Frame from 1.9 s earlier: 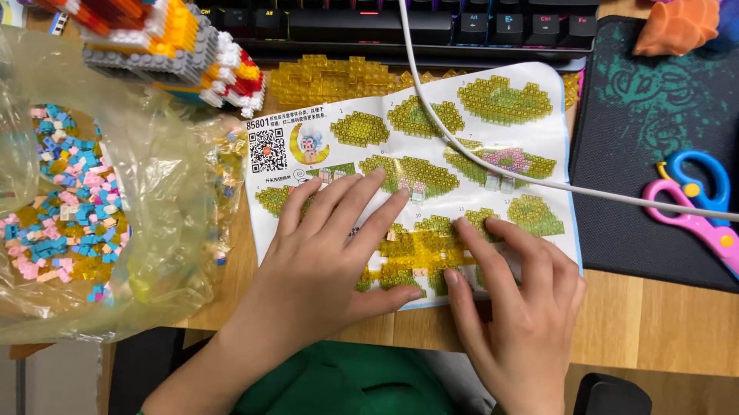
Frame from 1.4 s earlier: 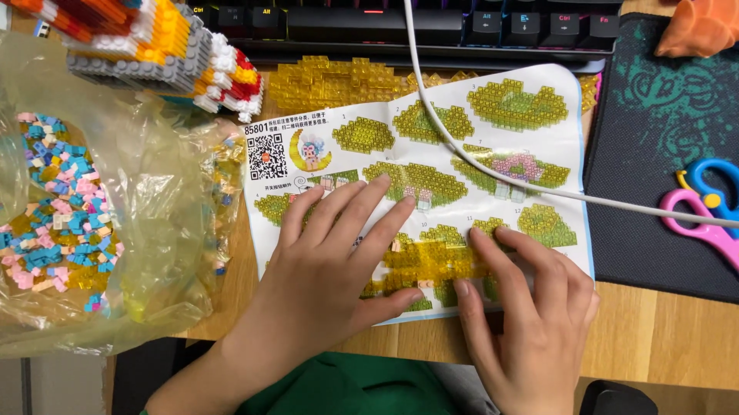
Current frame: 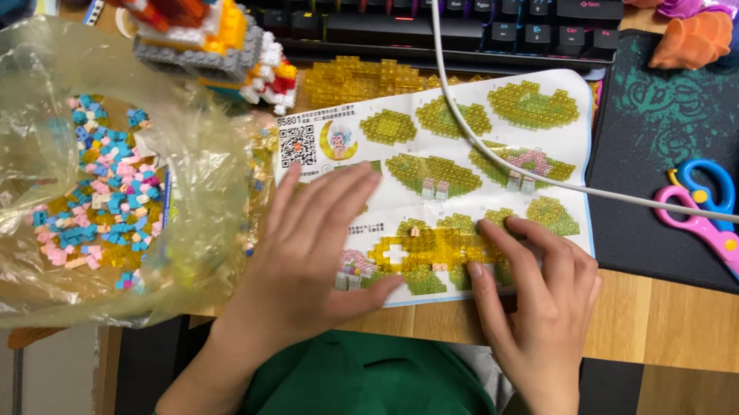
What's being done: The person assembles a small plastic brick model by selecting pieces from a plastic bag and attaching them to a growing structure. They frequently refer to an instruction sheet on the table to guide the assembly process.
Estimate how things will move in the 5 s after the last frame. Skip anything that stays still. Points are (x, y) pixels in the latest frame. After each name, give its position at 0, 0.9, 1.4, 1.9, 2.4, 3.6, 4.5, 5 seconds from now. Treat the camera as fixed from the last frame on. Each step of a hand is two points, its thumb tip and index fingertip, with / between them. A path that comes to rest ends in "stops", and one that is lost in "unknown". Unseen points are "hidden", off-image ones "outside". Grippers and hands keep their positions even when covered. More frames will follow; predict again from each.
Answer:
yellow plastic bag of bricks: (121, 184) (121, 184) (121, 184) (121, 184) (121, 184) (121, 184) (146, 171) (139, 176)
small peach brick: (415, 232) (415, 232) (417, 237) (409, 275) (398, 330) (392, 182) (363, 196) (363, 196)
left hand: (407, 285)/(378, 183) (125, 309)/(103, 281) (73, 292)/(53, 279) (85, 336)/(78, 321) (166, 374)/(178, 361) (21, 233)/(2, 218) (24, 233)/(3, 177) outside
right hand: (477, 265)/(489, 225) (498, 284)/(493, 282) (416, 249)/(421, 224) (411, 284)/(416, 279) (400, 344)/(402, 316) (408, 184)/(404, 171) (130, 318)/(117, 286) (61, 217)/(39, 184)

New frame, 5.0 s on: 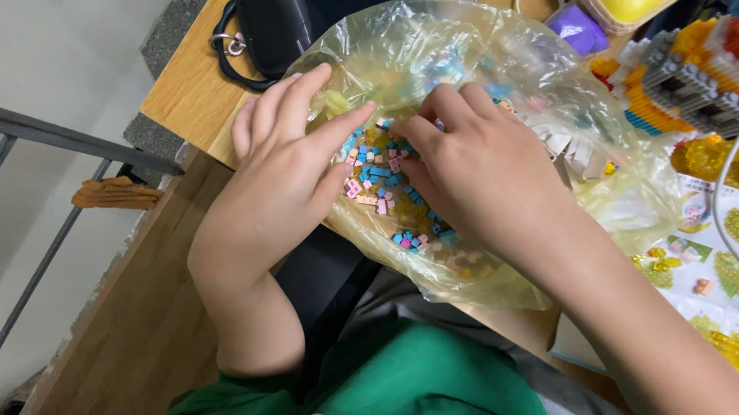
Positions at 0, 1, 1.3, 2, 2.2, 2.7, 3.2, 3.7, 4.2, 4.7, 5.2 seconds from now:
yellow plastic bag of bricks: (473, 156) (480, 154) (487, 158) (477, 150) (477, 152) (483, 141) (483, 141) (485, 148) (491, 150) (484, 145) (481, 154)
tiny peach brick: hidden hidden hidden hidden hidden (404, 180) (429, 188) (435, 202) (441, 195) hidden hidden
left hand: (340, 156)/(371, 109) (297, 164)/(351, 123) (288, 170)/(350, 118) (294, 159)/(348, 114) (293, 162)/(347, 113) (352, 150)/(389, 108) (384, 168)/(394, 180) (325, 102)/(347, 64) (339, 139)/(365, 162) (336, 113)/(357, 91) (387, 120)/(418, 125)
right hand: (400, 162)/(400, 123) (423, 230)/(421, 204) (350, 188)/(342, 180) (354, 167)/(351, 166) (347, 168)/(365, 170) (412, 181)/(403, 159) (427, 190)/(436, 187) (437, 205)/(446, 195) (441, 199)/(446, 194) (486, 160)/(460, 190) (499, 212)/(490, 170)

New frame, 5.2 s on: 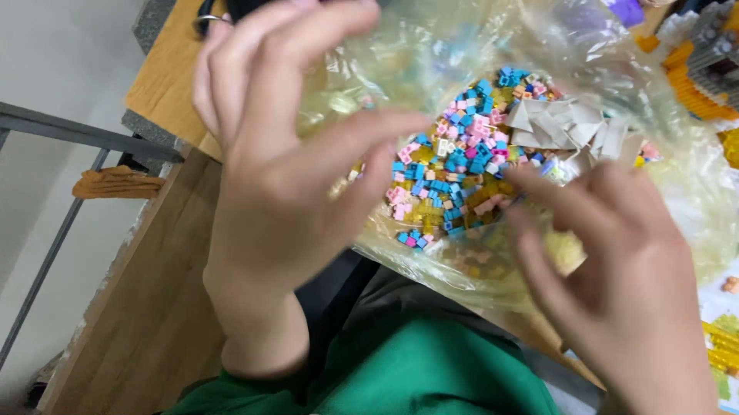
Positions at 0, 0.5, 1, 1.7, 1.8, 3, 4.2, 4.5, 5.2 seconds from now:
yellow plastic bag of bricks: (497, 144) (497, 144) (502, 168) (492, 174) (490, 174) (502, 183) (501, 158) (497, 162) (509, 159)
crumpled white paper: (551, 123) (551, 123) (551, 123) (551, 123) (551, 123) (551, 123) (469, 199) (424, 223) (424, 223)
left hand: (392, 123)/(427, 128) (475, 228)/(493, 223) (447, 190)/(469, 197) (472, 248)/(470, 242) (491, 262)/(484, 270) (409, 209)/(422, 205) (452, 109)/(447, 102) (494, 114)/(503, 79) (536, 90)/(525, 87)
right hand: (516, 219)/(506, 171) (528, 276)/(534, 279) (540, 274)/(534, 257) (505, 287)/(524, 251) (507, 282)/(526, 250) (519, 283)/(528, 246) (616, 175)/(625, 127) (617, 178)/(621, 114) (592, 180)/(594, 183)

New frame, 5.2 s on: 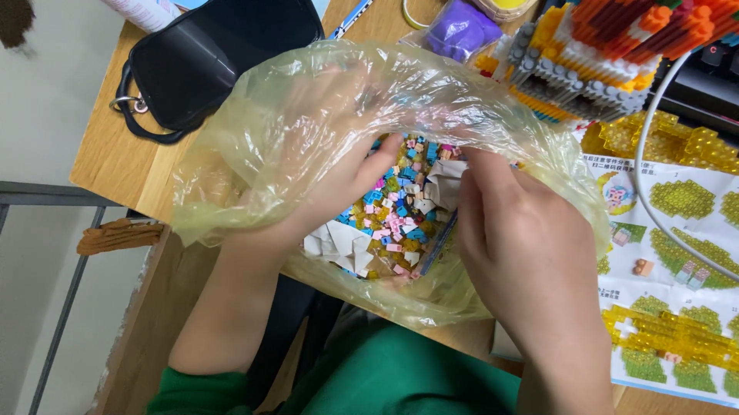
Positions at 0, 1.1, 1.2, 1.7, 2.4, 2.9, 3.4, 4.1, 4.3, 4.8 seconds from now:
yellow plastic bag of bricks: (398, 179) (391, 180) (392, 180) (392, 179) (397, 184) (394, 183) (383, 177) stops
tiny peach brick: hidden hidden hidden hidden hidden hidden hidden hidden (721, 392) (732, 368)
tiny peach brick: hidden hidden hidden hidden (417, 177) hidden hidden outside outside (737, 368)
left hand: (394, 119)/(382, 117) (390, 138)/(357, 160) (390, 137)/(359, 161) (402, 140)/(375, 151) (407, 174)/(413, 175) (375, 156)/(379, 154) (402, 167)/(405, 163) outside outside/(729, 408) (736, 371)/(726, 357)
right hand: (474, 188)/(477, 191) (459, 199)/(432, 163) (461, 201)/(433, 171) (466, 203)/(435, 172) (476, 197)/(437, 169) (473, 196)/(439, 166) (496, 249)/(458, 212) outside outside outside

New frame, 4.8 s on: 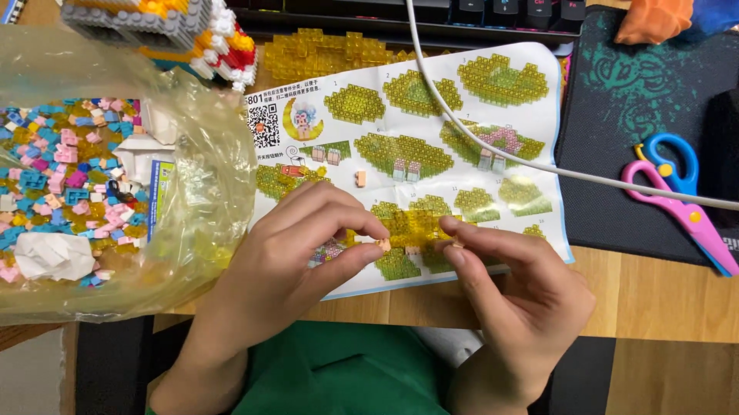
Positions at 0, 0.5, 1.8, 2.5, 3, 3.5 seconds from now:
yellow plastic bag of bricks: (104, 179) (104, 179) (104, 179) (104, 179) (104, 179) (83, 174)
tiny peach brick: (457, 246) (457, 263) (388, 183) (388, 183) hidden hidden
left hand: (378, 248)/(380, 238) (366, 255)/(371, 241) (314, 244)/(301, 251) outside (10, 296)/(29, 268) outside/(29, 273)
right hand: (450, 249)/(465, 233) (451, 279)/(463, 252) (413, 185)/(408, 171) (144, 303)/(105, 272) (82, 180)/(56, 160) (89, 169)/(85, 158)

